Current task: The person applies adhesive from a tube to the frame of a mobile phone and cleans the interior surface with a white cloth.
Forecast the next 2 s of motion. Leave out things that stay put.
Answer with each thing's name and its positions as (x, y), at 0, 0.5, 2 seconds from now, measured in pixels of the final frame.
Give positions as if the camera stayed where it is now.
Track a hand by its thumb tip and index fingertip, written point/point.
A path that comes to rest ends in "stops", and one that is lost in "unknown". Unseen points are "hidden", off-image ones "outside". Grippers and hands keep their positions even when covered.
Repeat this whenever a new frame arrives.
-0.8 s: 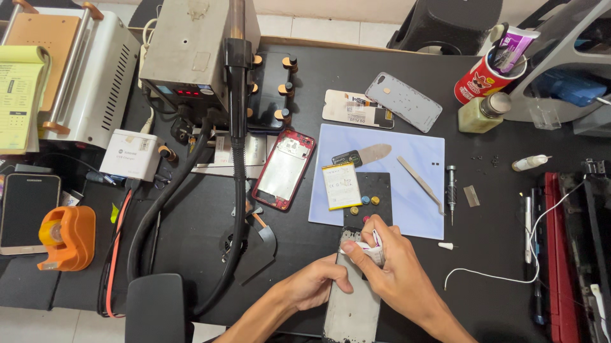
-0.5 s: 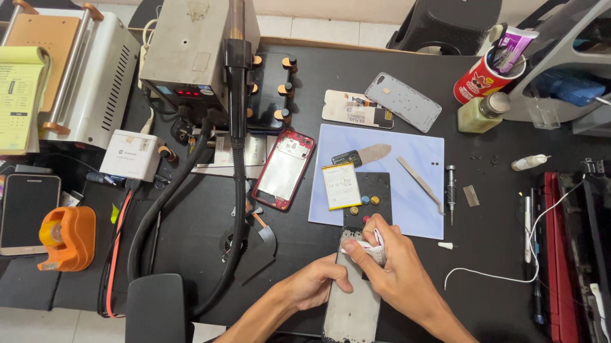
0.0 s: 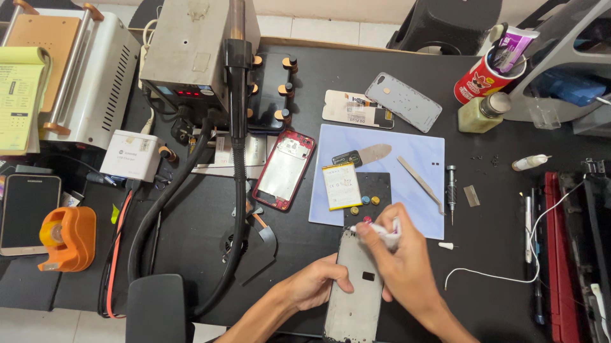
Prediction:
grey phone frame: (354, 287) (364, 284) (365, 264)
white and purple adhesive tube: (384, 233) (488, 195) (359, 251)
left hand: (345, 285)/(376, 266) (353, 268)/(387, 247) (332, 221)/(375, 222)
right hand: (363, 227)/(384, 236) (521, 174)/(495, 186) (340, 249)/(360, 252)

